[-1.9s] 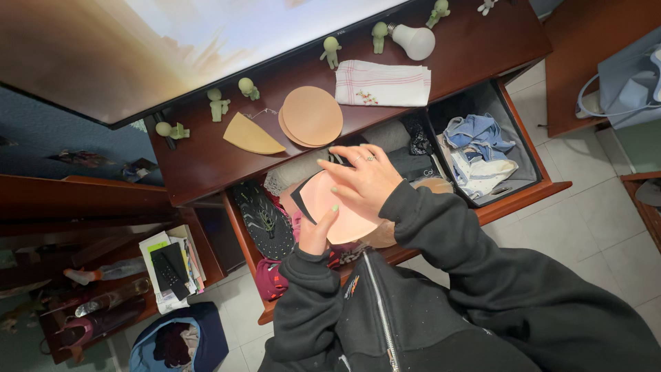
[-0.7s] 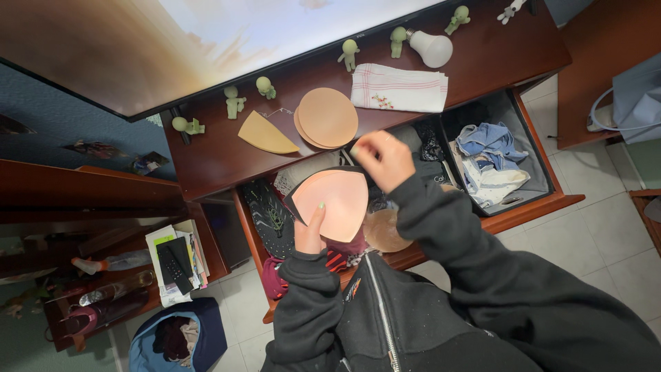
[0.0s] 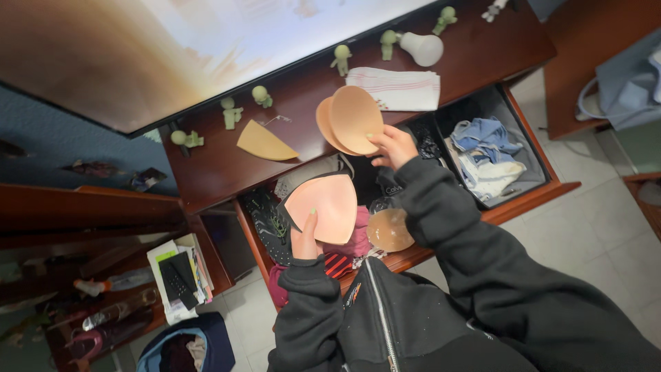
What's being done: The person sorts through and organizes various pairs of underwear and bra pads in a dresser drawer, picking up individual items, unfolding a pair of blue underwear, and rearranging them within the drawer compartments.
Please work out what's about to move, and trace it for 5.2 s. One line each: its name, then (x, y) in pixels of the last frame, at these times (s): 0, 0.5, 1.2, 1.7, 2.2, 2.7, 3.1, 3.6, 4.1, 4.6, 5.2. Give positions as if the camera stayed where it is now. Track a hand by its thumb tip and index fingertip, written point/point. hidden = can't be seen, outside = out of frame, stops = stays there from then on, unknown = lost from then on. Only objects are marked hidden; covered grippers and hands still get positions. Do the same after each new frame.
stack of pink and black bra pads: (323, 207) (360, 224) (403, 316) (436, 369) outside outside outside outside outside outside outside
round tan bra pads: (351, 121) (409, 215) outside outside outside outside outside outside outside outside outside
left hand: (313, 213)/(307, 198) (352, 216)/(357, 197) (414, 333)/(416, 295) outside/(447, 353) outside outside outside outside outside outside outside
right hand: (371, 136)/(366, 132) (411, 220)/(412, 212) (440, 342)/(466, 314) outside outside outside outside outside outside outside outside

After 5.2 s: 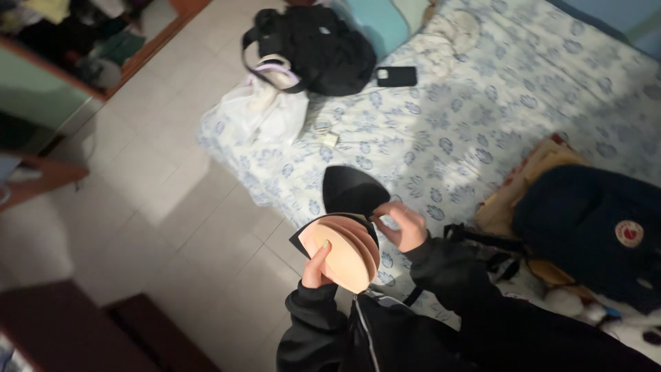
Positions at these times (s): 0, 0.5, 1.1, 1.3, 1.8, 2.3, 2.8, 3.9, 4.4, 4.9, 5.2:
stack of pink and black bra pads: (345, 236) (292, 276) (307, 343) outside outside outside outside outside outside outside outside
round tan bra pads: (339, 256) (324, 290) (342, 347) outside outside outside outside outside outside outside outside
black triangular bra pad: (352, 191) outside outside outside outside outside outside outside outside outside outside
left hand: (326, 245)/(334, 229) (303, 297)/(289, 278) (329, 360)/(304, 346) outside/(288, 368) outside outside outside outside outside outside outside
right hand: (377, 219)/(380, 213) (353, 295)/(332, 256) (346, 342)/(336, 305) (352, 365)/(346, 341) outside outside outside outside outside outside outside

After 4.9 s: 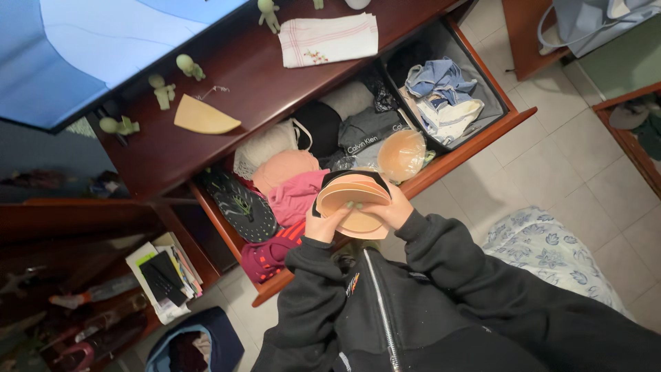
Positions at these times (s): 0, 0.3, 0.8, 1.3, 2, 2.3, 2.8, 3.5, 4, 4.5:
stack of pink and black bra pads: (353, 194) (334, 181) (372, 157) (481, 132) (467, 135) (447, 162) (433, 183) (396, 214) (404, 212) (399, 217)
round tan bra pads: (353, 207) (337, 198) (371, 156) (484, 122) (462, 150) (445, 175) (436, 192) hidden hidden hidden
black triangular bra pad: (351, 174) (332, 168) (422, 132) (517, 95) (459, 120) (442, 151) (426, 175) (393, 213) (401, 208) (397, 213)
silicone adhesive bra in plastic: (393, 160) (393, 160) (393, 160) (400, 164) (399, 149) (399, 141) (389, 138) stops
left hand: (348, 206)/(342, 189) (329, 198)/(323, 171) (320, 164)/(328, 159) (386, 162)/(383, 158) (380, 135)/(378, 133) (375, 156)/(368, 145) (398, 219)/(401, 214) (382, 205)/(386, 204) (395, 225)/(390, 199) (385, 230)/(380, 213)
right hand: (362, 208)/(359, 182) (345, 199)/(340, 170) (380, 158)/(384, 140) (487, 128)/(504, 110) (471, 146)/(473, 114) (449, 164)/(435, 143) (441, 181)/(418, 168) (402, 224)/(389, 198) (416, 215)/(402, 197) (404, 222)/(391, 199)

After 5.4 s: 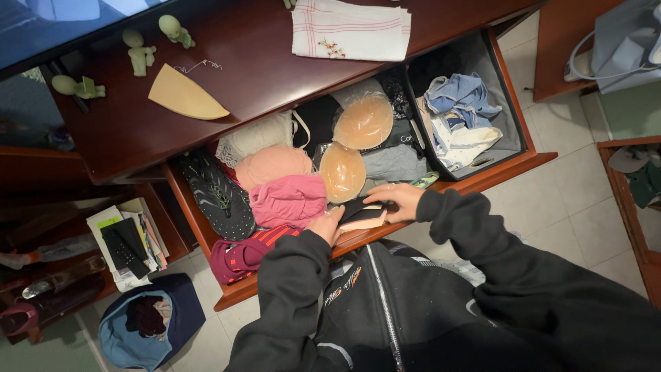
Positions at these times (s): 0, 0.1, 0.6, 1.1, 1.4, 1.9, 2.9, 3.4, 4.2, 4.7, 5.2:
folded yellow-beige bra pad: (184, 95) (184, 95) (184, 95) (184, 95) (184, 95) (183, 82) (387, 181) (407, 201) (387, 201) (383, 203) (382, 203)
left hand: (342, 229)/(342, 206) (344, 229)/(344, 204) (337, 220)/(338, 215) (335, 222)/(338, 214) (336, 221)/(338, 210) (230, 112)/(207, 86) (377, 189)/(379, 185) (388, 211)/(399, 206) (375, 218)/(373, 215) (376, 218)/(374, 212) (369, 223)/(369, 202)
right hand: (386, 220)/(364, 201) (388, 222)/(364, 202) (372, 217)/(357, 209) (374, 224)/(353, 205) (363, 225)/(347, 210) (368, 199)/(356, 181) (405, 185)/(394, 176) (428, 199)/(417, 197) (395, 201)/(389, 198) (395, 211)/(383, 207) (392, 209)/(384, 208)

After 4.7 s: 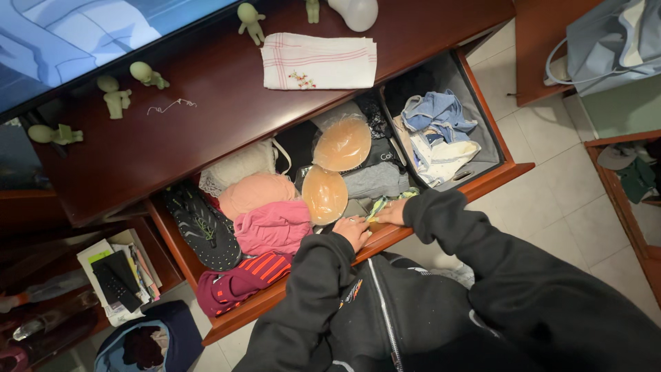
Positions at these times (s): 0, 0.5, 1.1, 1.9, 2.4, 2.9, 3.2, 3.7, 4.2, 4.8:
silicone adhesive bra in plastic: (333, 168) (333, 168) (331, 169) (342, 172) (342, 172) (352, 183) (353, 187) (358, 178) (343, 182) (336, 184)
left hand: (368, 234)/(366, 228) (361, 240)/(359, 219) (338, 202)/(334, 199) (296, 169)/(296, 170) (294, 176)/(293, 169) (345, 196)/(344, 195) (334, 182)/(334, 184) (344, 179)/(337, 171) (323, 177)/(315, 177) (315, 187)/(307, 182)
right hand: (386, 225)/(375, 222) (382, 224)/(376, 223) (360, 165)/(349, 152) (368, 140)/(366, 139) (363, 141)/(359, 135) (368, 192)/(342, 147) (362, 165)/(352, 133) (374, 161)/(366, 149) (365, 164)/(351, 161) (367, 148)/(341, 156)

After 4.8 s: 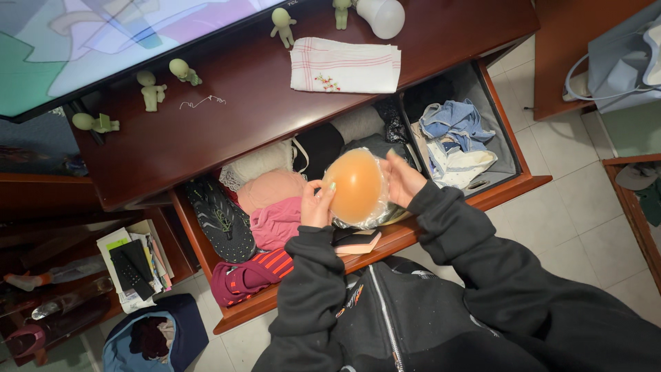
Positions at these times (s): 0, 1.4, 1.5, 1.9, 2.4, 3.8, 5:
silicone adhesive bra in plastic: (356, 187) (357, 184) (357, 185) (355, 190) (358, 194) (361, 192) (374, 193)
left hand: (332, 188)/(325, 183) (346, 200)/(342, 187) (346, 199)/(340, 190) (344, 193)/(333, 183) (331, 188)/(339, 184) (357, 199)/(356, 189) (342, 228)/(336, 223)
right hand: (387, 153)/(361, 160) (369, 192)/(361, 177) (368, 191)/(363, 178) (362, 189)/(360, 171) (372, 177)/(361, 176) (380, 170)/(369, 167) (411, 160)/(391, 144)

